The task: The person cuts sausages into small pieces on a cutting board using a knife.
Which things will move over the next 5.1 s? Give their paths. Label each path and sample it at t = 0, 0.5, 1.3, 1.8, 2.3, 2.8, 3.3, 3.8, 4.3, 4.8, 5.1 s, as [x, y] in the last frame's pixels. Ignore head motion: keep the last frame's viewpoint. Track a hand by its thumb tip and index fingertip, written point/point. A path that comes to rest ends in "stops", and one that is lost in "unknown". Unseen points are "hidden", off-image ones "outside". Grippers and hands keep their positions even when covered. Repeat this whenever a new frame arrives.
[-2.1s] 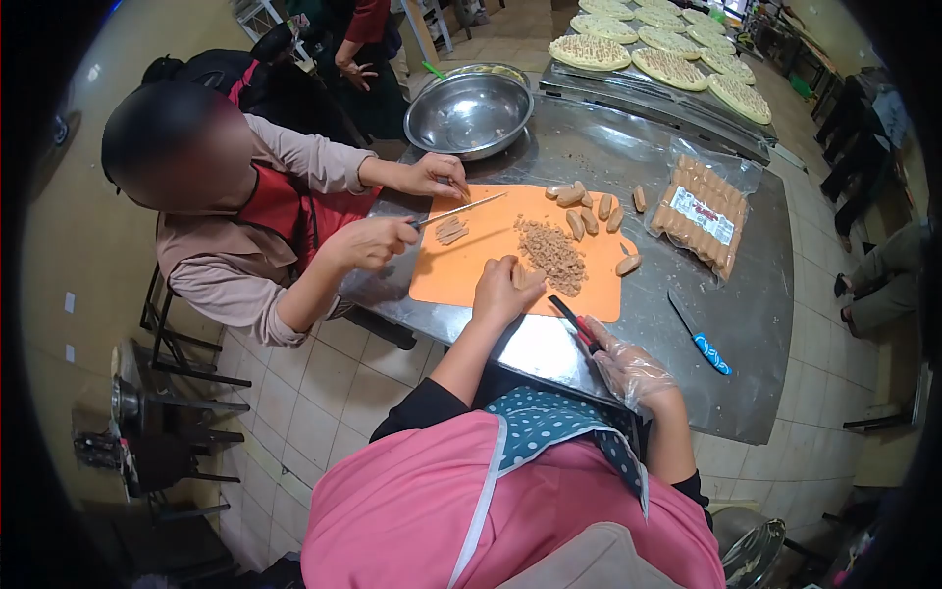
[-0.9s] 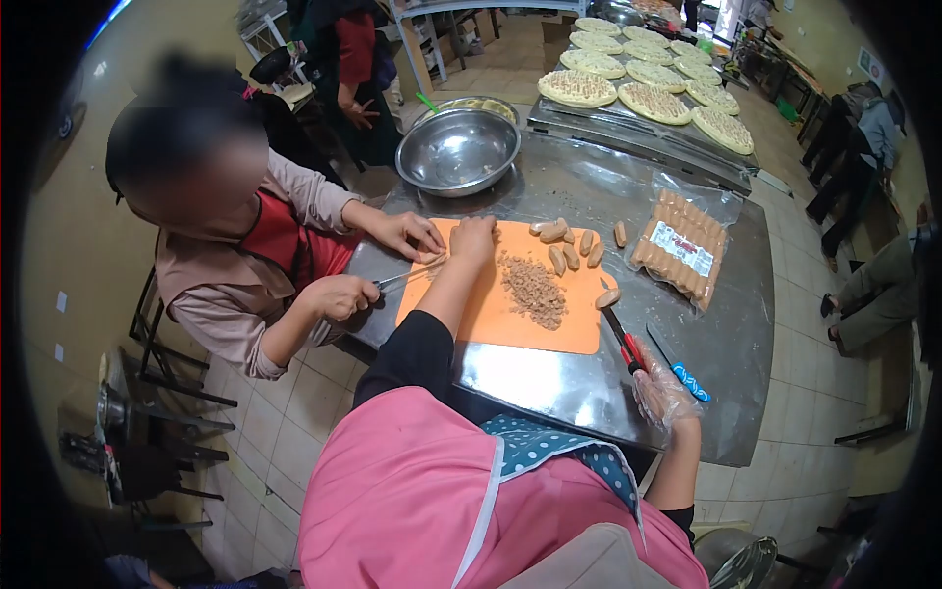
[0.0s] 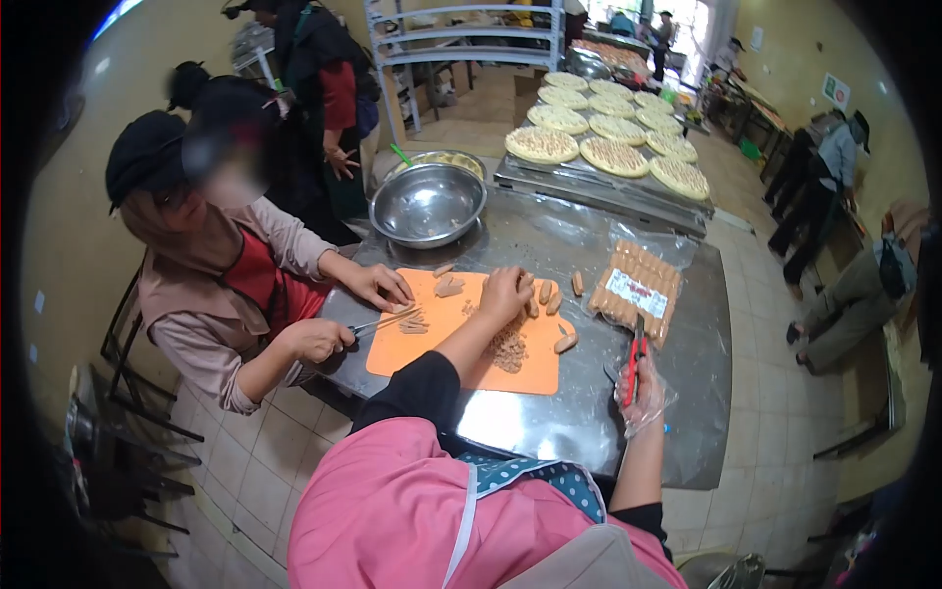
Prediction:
red-handled knife: [636, 350] [592, 361] [588, 354] [584, 345] [534, 349] [492, 368] [479, 369] [473, 358] [500, 391] [479, 371] [469, 361]
short sausage piece: [524, 281] [447, 352] [445, 348] [447, 350] [447, 351] [456, 354] [463, 357] stops
left hand: [527, 284]/[521, 277] [459, 352]/[445, 343] [459, 352]/[448, 340] [464, 355]/[453, 345] [463, 353]/[452, 345] [464, 356]/[453, 346] [465, 358]/[452, 348] stops
right hand: [643, 355]/[643, 344] [587, 363]/[588, 363] [585, 365]/[589, 355] [568, 372]/[574, 358] [535, 383]/[547, 345] [508, 402]/[503, 362] [495, 404]/[491, 370] [495, 382]/[485, 354] [524, 421]/[511, 391] [497, 405]/[489, 371] [485, 387]/[479, 354]

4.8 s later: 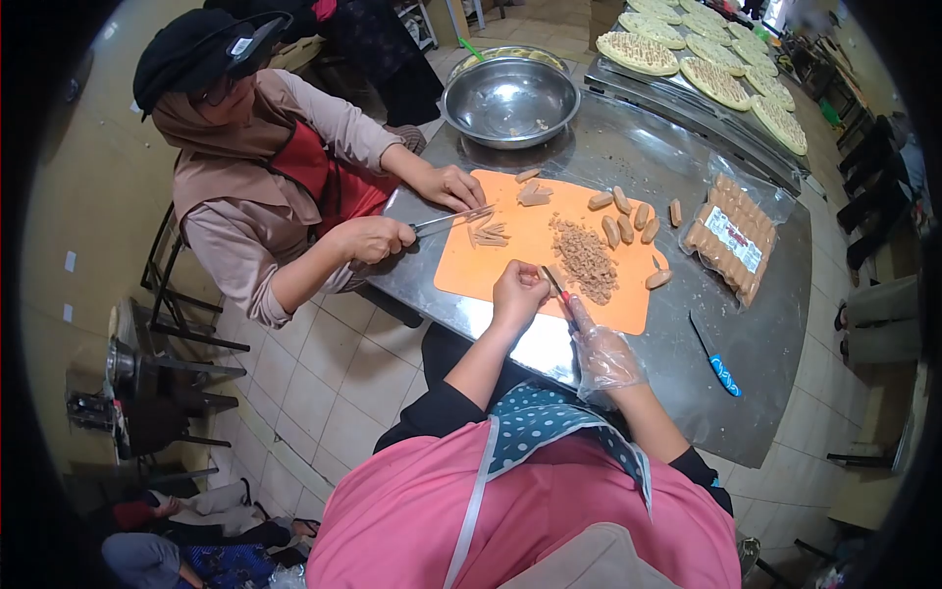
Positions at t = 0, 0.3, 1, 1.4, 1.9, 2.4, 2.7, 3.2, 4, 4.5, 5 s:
red-handled knife: [564, 297] [556, 286] [579, 312] [560, 300] [556, 292] [576, 328] [635, 313] [680, 309] [697, 314] [686, 314] [665, 304]
short sausage piece: [548, 281] [546, 280] [551, 280] [551, 279] [550, 278] [552, 279] [551, 272] [545, 264] [535, 202] stops
short sausage piece: [611, 231] [611, 231] [611, 231] [611, 231] [611, 231] [611, 231] [611, 231] [611, 231] [611, 231] [626, 230] [603, 262]
left hand: [545, 283]/[536, 273] [547, 283]/[535, 274] [547, 282]/[537, 279] [550, 282]/[538, 279] [547, 285]/[538, 281] [546, 282]/[536, 272] [573, 282]/[545, 255] [550, 283]/[544, 261] [611, 237]/[622, 217] [620, 242]/[625, 217] [605, 276]/[602, 237]
right hand: [579, 341]/[575, 299] [571, 319]/[568, 279] [593, 360]/[588, 316] [576, 346]/[572, 302] [568, 329]/[566, 287] [594, 373]/[590, 331] [646, 356]/[644, 314] [681, 353]/[688, 316] [696, 357]/[706, 320] [687, 363]/[694, 322] [668, 351]/[675, 309]

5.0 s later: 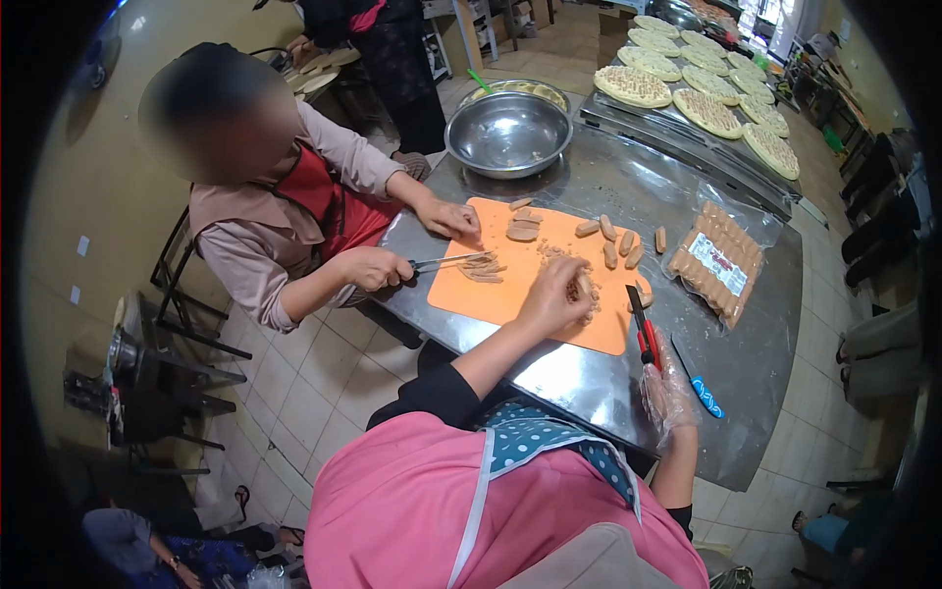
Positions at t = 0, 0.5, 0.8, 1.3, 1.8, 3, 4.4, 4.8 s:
red-handled knife: [645, 327] [651, 321] [636, 315] [629, 318] [626, 322] [562, 322] [541, 310] [545, 312]
short sausage piece: [584, 286] [613, 323] stops
bunch of thin sausage strips: [481, 269] [481, 269] [481, 269] [485, 263] [500, 262] [524, 292] stops
left hand: [584, 298]/[583, 262] [598, 340]/[605, 319] [497, 305]/[494, 295] [509, 281]/[510, 262] [518, 265]/[520, 262] [531, 306]/[525, 286] stops
right hand: [646, 372]/[655, 332] [649, 368]/[663, 329] [636, 366]/[646, 328] [630, 365]/[643, 324] [628, 370]/[638, 329] [572, 359]/[574, 318] [556, 360]/[550, 313] [555, 357]/[554, 313]

